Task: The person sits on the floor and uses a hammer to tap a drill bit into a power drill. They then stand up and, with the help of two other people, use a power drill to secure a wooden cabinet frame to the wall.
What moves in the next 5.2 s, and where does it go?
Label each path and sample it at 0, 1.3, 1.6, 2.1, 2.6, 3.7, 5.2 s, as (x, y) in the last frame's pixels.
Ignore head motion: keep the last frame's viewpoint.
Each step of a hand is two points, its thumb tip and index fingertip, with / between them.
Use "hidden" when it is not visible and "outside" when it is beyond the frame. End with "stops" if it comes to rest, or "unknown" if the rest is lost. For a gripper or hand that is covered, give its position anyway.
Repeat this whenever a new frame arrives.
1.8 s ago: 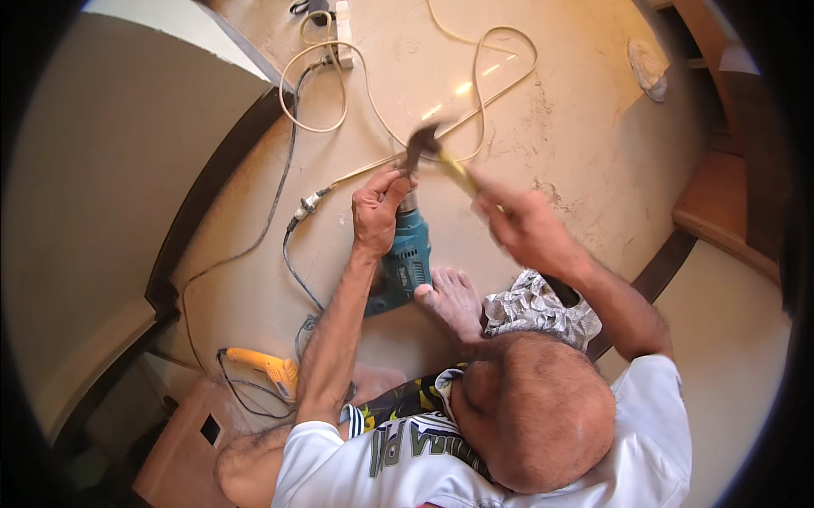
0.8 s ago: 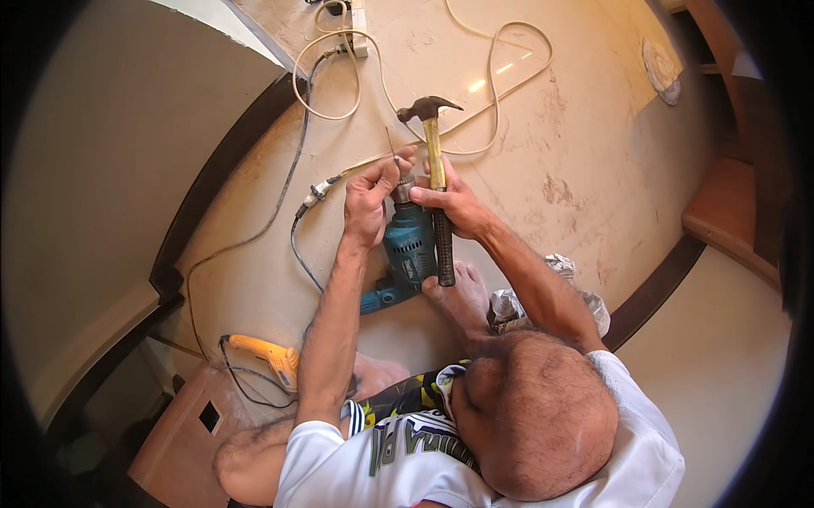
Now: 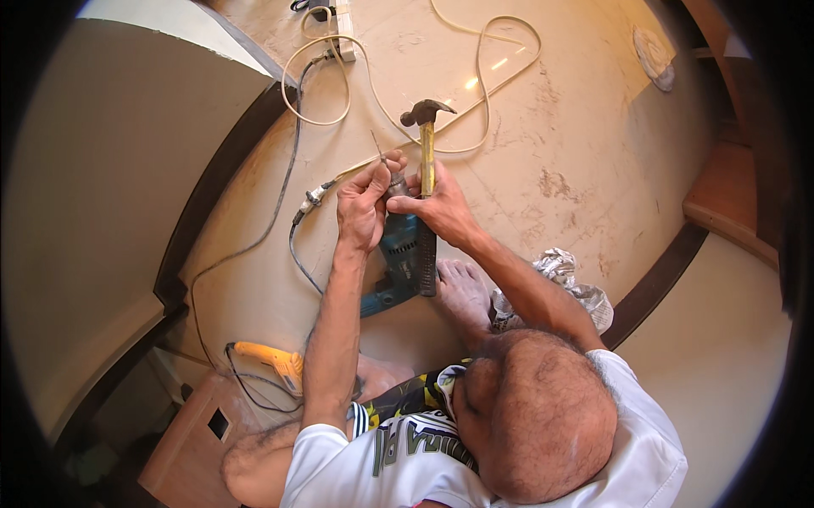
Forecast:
claw hammer with yellow and black handle: (427, 185) (524, 154) (529, 151) (511, 157) (508, 182) (489, 239) hidden
teal corded power drill: (401, 249) (409, 243) (410, 245) (405, 247) (408, 241) (375, 232) (139, 454)
left hand: (380, 169)/(395, 166) (404, 178)/(412, 172) (402, 179)/(411, 172) (398, 175)/(407, 168) (387, 164)/(401, 161) (284, 230)/(348, 173) (156, 483)/(107, 448)
right hand: (393, 202)/(410, 172) (508, 169)/(495, 144) (495, 186)/(481, 159) (504, 170)/(491, 144) (500, 192)/(503, 155) (410, 283)/(401, 164) (234, 502)/(185, 442)

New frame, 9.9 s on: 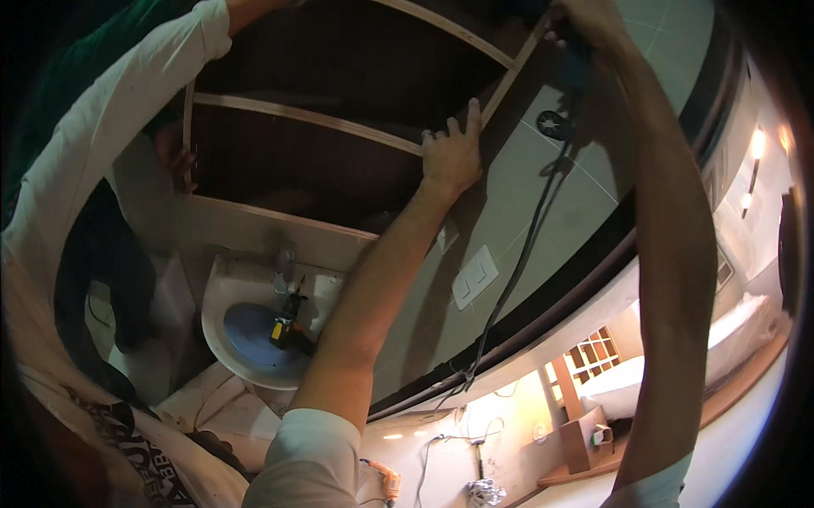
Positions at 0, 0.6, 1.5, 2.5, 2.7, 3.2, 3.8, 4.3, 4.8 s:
teal corded power drill: (562, 25) outside outside outside outside (704, 86) (642, 465) (493, 476) (433, 475)
left hand: (474, 153)/(470, 104) (474, 140)/(480, 102) (477, 138)/(478, 98) (474, 145)/(475, 101) (472, 149)/(472, 101) (463, 141)/(463, 101) (368, 244)/(345, 230) (360, 475)/(348, 468) (333, 499)/(326, 497)
right hand: (554, 13)/(552, 16) outside/(572, 11) (547, 4)/(560, 11) (547, 5)/(555, 11) (553, 3)/(558, 8) (695, 94)/(693, 90) (631, 486)/(649, 444) (514, 473)/(512, 468) (451, 485)/(451, 485)

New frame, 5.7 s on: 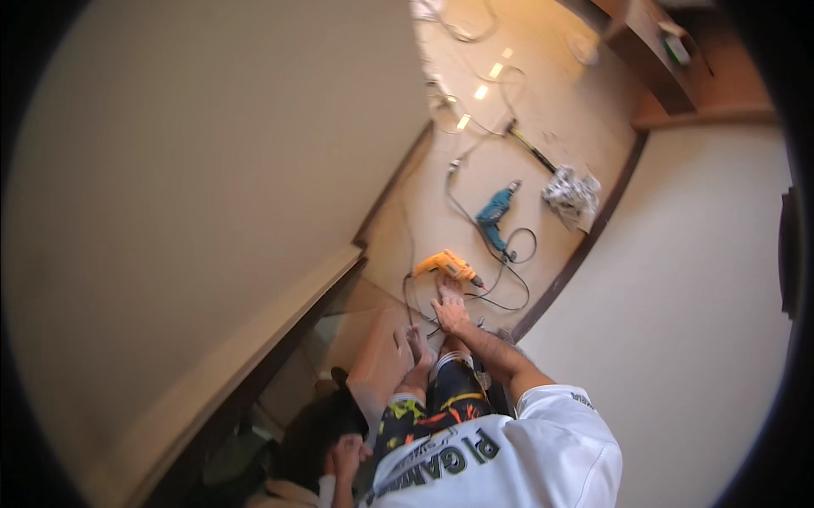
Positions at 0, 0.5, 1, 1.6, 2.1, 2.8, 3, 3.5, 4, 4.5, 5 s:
black and yellow cordless drill: (197, 380) (197, 380) (197, 380) (197, 380) (179, 402) outside outside outside hidden hidden hidden
left hand: (358, 441)/(359, 442) (300, 407)/(303, 404) (203, 433)/(203, 426) unknown
right hand: (441, 316)/(438, 306) (440, 316)/(431, 297) (223, 421)/(203, 414) (218, 365)/(202, 354) (182, 403)/(162, 385) outside outside outside unknown

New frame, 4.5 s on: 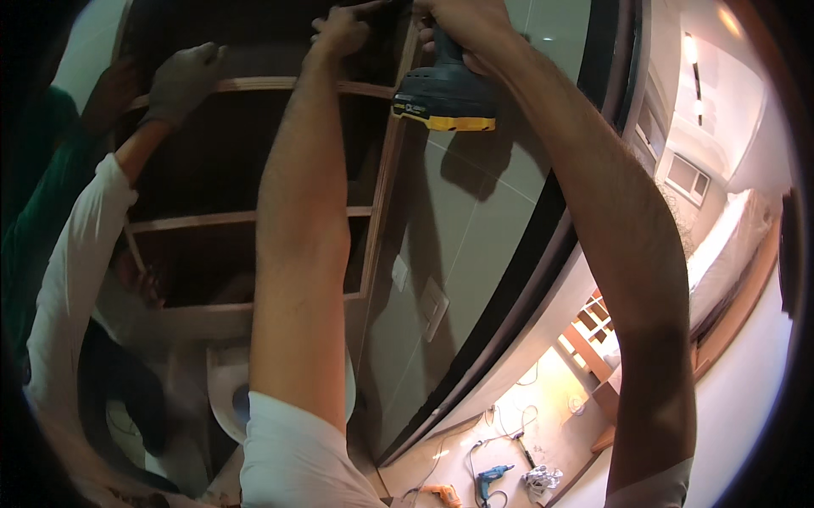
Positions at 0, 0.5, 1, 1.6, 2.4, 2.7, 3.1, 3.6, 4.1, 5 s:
black and yellow cordless drill: (445, 53) (437, 67) (450, 59) (442, 63) (436, 61) (442, 61) (436, 66) (439, 63) (448, 61) (469, 37)
left hand: (367, 25)/(370, 14) (363, 23)/(362, 15) (362, 26)/(357, 19) (359, 91)/(357, 74) (355, 90)/(357, 76) (354, 90)/(358, 75) (351, 92)/(358, 76) (351, 87)/(359, 72) (348, 90)/(359, 71) (352, 96)/(350, 71)
right hand: (419, 2)/(424, 13) (403, 4)/(409, 17) (408, 4)/(413, 11) (411, 11)/(417, 16) (410, 10)/(414, 15) (407, 12)/(411, 18) (403, 10)/(407, 19) (409, 11)/(415, 16) (413, 16)/(420, 21) outside/(437, 4)

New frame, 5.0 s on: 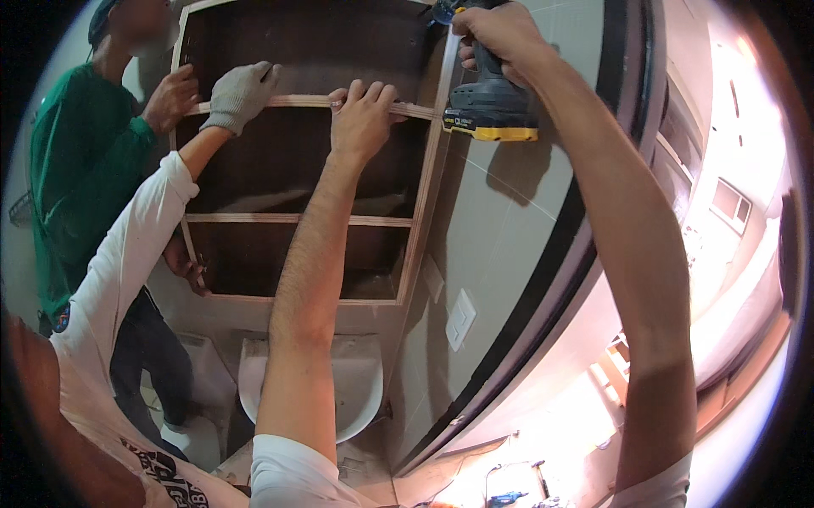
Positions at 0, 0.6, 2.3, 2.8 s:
black and yellow cordless drill: (487, 63) (679, 297) (655, 367) (667, 368)
left hand: (390, 117)/(388, 94) (450, 11)/outside (404, 16)/(408, 5) (403, 13)/(409, 5)
right hand: (458, 26)/(458, 33) (698, 301)/(676, 277) (660, 381)/(647, 387) (678, 367)/(667, 389)

